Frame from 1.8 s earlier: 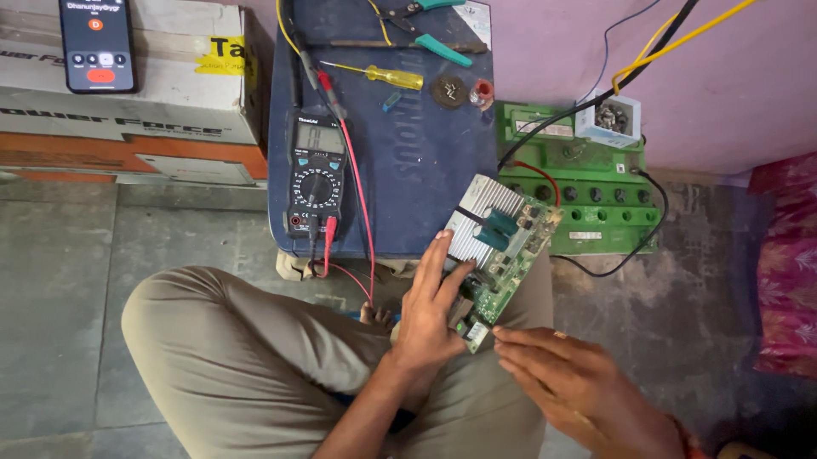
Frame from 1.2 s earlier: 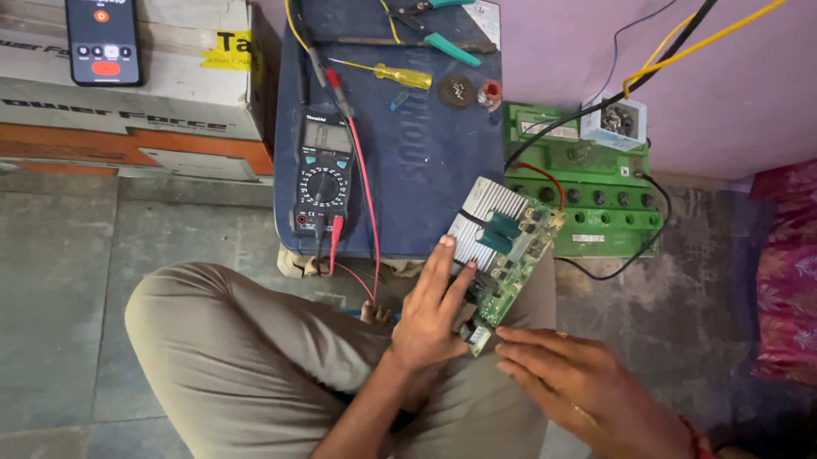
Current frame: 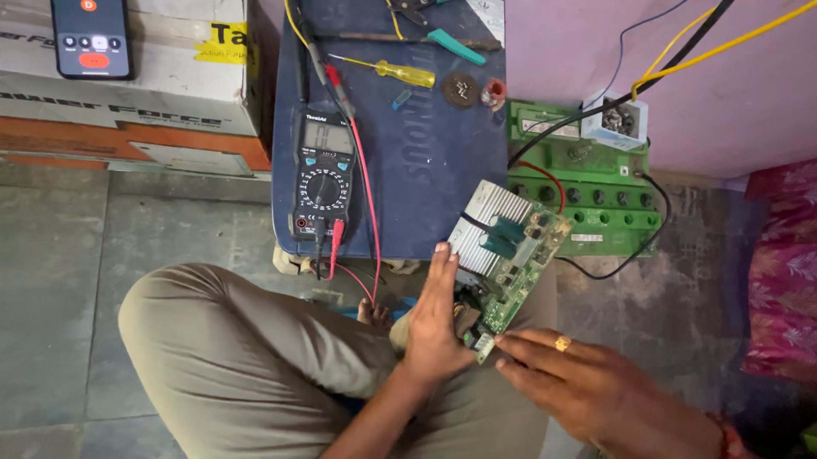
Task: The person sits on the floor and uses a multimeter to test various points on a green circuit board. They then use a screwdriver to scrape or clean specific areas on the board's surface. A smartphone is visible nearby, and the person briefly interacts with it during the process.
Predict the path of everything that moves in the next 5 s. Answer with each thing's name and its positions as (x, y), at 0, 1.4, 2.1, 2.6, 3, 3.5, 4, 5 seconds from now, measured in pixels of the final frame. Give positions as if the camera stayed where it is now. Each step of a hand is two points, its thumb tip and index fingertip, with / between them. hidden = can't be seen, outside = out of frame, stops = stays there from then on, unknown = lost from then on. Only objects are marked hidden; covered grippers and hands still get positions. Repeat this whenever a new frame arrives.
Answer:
green circuit board: (507, 265) (513, 267) (512, 256) (488, 233) (482, 222) (474, 218) (459, 217) (481, 218)
long thin metal scraping tool: hidden hidden (687, 361) (662, 374) (591, 372) (577, 373) (552, 360) (577, 334)
left hand: (497, 323)/(448, 256) (501, 327)/(448, 252) (475, 316)/(476, 277) (489, 277)/(470, 260) (473, 279)/(462, 259) (459, 291)/(460, 262) (436, 283)/(448, 257) (480, 292)/(474, 272)
right hand: (549, 399)/(509, 362) (548, 397)/(511, 366) (653, 351)/(653, 340) (630, 351)/(629, 339) (578, 377)/(576, 357) (557, 357)/(551, 339) (526, 337)/(522, 318) (572, 323)/(560, 305)

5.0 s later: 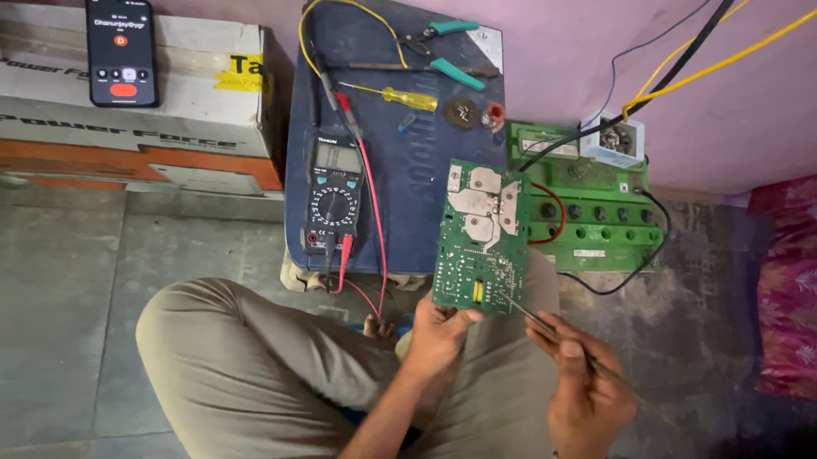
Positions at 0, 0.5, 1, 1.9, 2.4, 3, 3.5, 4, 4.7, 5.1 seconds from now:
long thin metal scraping tool: (577, 351) (589, 350) (590, 338) (573, 385) (549, 392) (585, 364) (602, 363) (597, 352) (582, 304) (573, 286)
right hand: (572, 340)/(560, 322) (570, 334)/(557, 322) (577, 325)/(564, 313) (547, 359)/(540, 347) (523, 360)/(525, 354) (561, 345)/(553, 334) (575, 346)/(568, 336) (570, 334)/(559, 327) (572, 296)/(557, 297) (571, 281)/(557, 281)

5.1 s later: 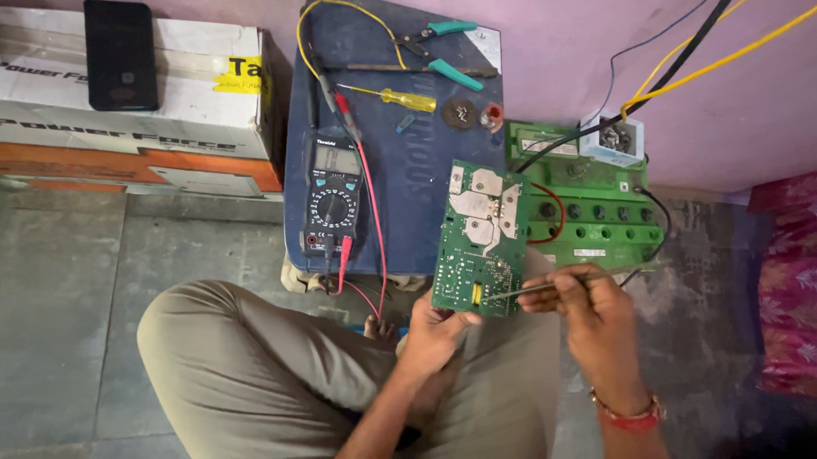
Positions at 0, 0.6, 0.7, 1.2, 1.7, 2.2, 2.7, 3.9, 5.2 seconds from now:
long thin metal scraping tool: (568, 282) (583, 317) (592, 325) (569, 360) (578, 318) (582, 315) (586, 313) (582, 312) (574, 322)
right hand: (566, 277)/(553, 277) (580, 313)/(567, 305) (573, 316)/(561, 308) (535, 337)/(537, 333) (591, 312)/(574, 314) (579, 312)/(567, 306) (585, 305)/(566, 299) (572, 306)/(559, 300) (566, 316)/(560, 311)

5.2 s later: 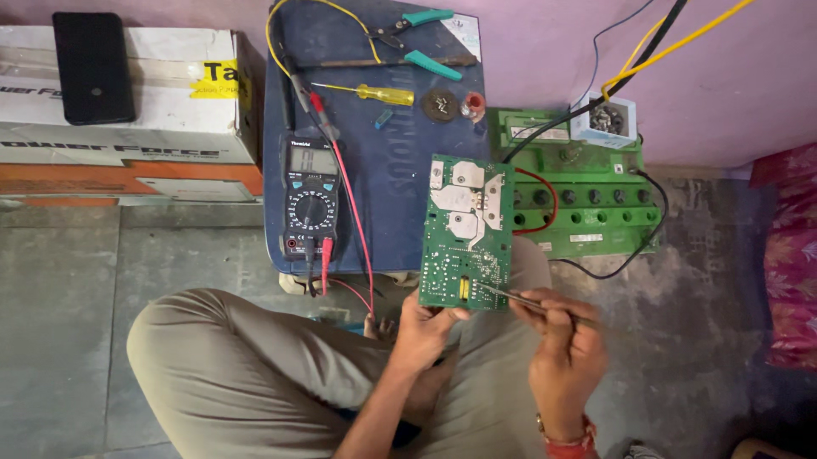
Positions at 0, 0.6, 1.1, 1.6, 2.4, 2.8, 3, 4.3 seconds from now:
long thin metal scraping tool: (567, 315) (563, 310) (578, 312) (574, 326) (567, 352) (559, 356) (552, 361) (576, 310)
right hand: (558, 309)/(552, 304) (549, 304)/(542, 300) (569, 304)/(560, 298) (551, 312)/(546, 307) (545, 329)/(543, 327) (537, 325)/(529, 323) (526, 329)/(523, 324) (569, 304)/(558, 298)

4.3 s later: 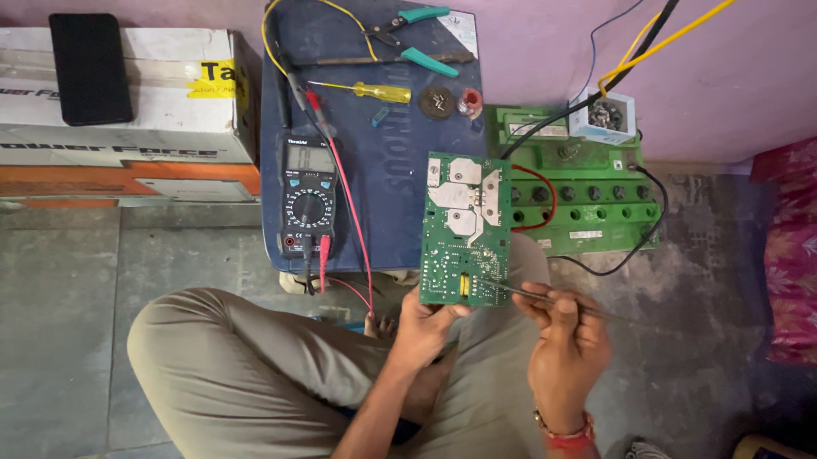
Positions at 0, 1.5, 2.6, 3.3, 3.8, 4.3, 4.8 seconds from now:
long thin metal scraping tool: (574, 306) (560, 293) (570, 312) (573, 314) (567, 319) (551, 323) (569, 323)
right hand: (567, 300)/(556, 294) (552, 288)/(538, 287) (559, 303)/(553, 298) (557, 303)/(551, 298) (554, 308)/(546, 304) (535, 310)/(530, 306) (563, 311)/(558, 305)

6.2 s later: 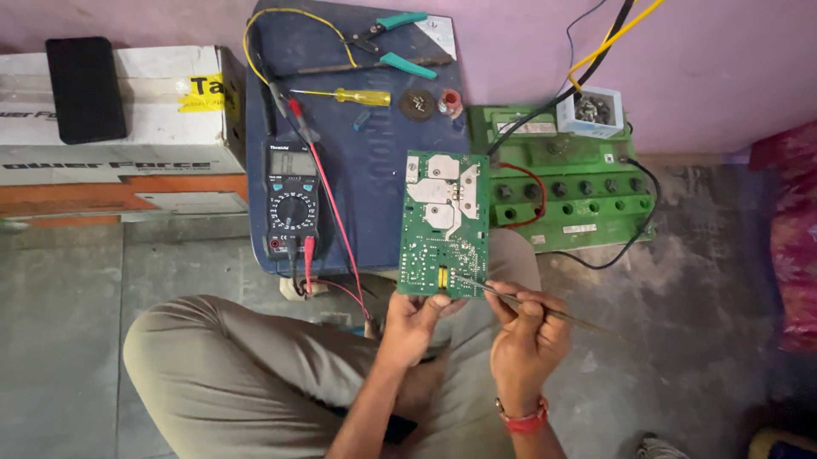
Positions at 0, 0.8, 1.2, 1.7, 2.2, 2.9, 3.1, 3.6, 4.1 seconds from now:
green circuit board: (444, 223) (447, 224) (447, 225) (457, 222) (460, 241) (427, 233) (419, 229) (418, 232) (413, 238)
long thin metal scraping tool: (549, 311) (542, 326) (535, 334) (577, 334) (608, 340) (584, 324) (540, 306) (498, 319) (459, 331)
left hand: (447, 293)/(452, 279) (450, 293)/(451, 280) (449, 293)/(451, 282) (466, 289)/(458, 265) (456, 304)/(457, 281) (435, 303)/(424, 280) (432, 303)/(420, 279) (435, 308)/(422, 287) (445, 315)/(417, 278)
right hand: (533, 299)/(529, 295) (527, 313)/(520, 308) (516, 315)/(507, 309) (577, 327)/(572, 320) (610, 338)/(600, 325) (580, 329)/(585, 322) (545, 314)/(544, 300) (543, 326)/(537, 304) (466, 357)/(459, 324)

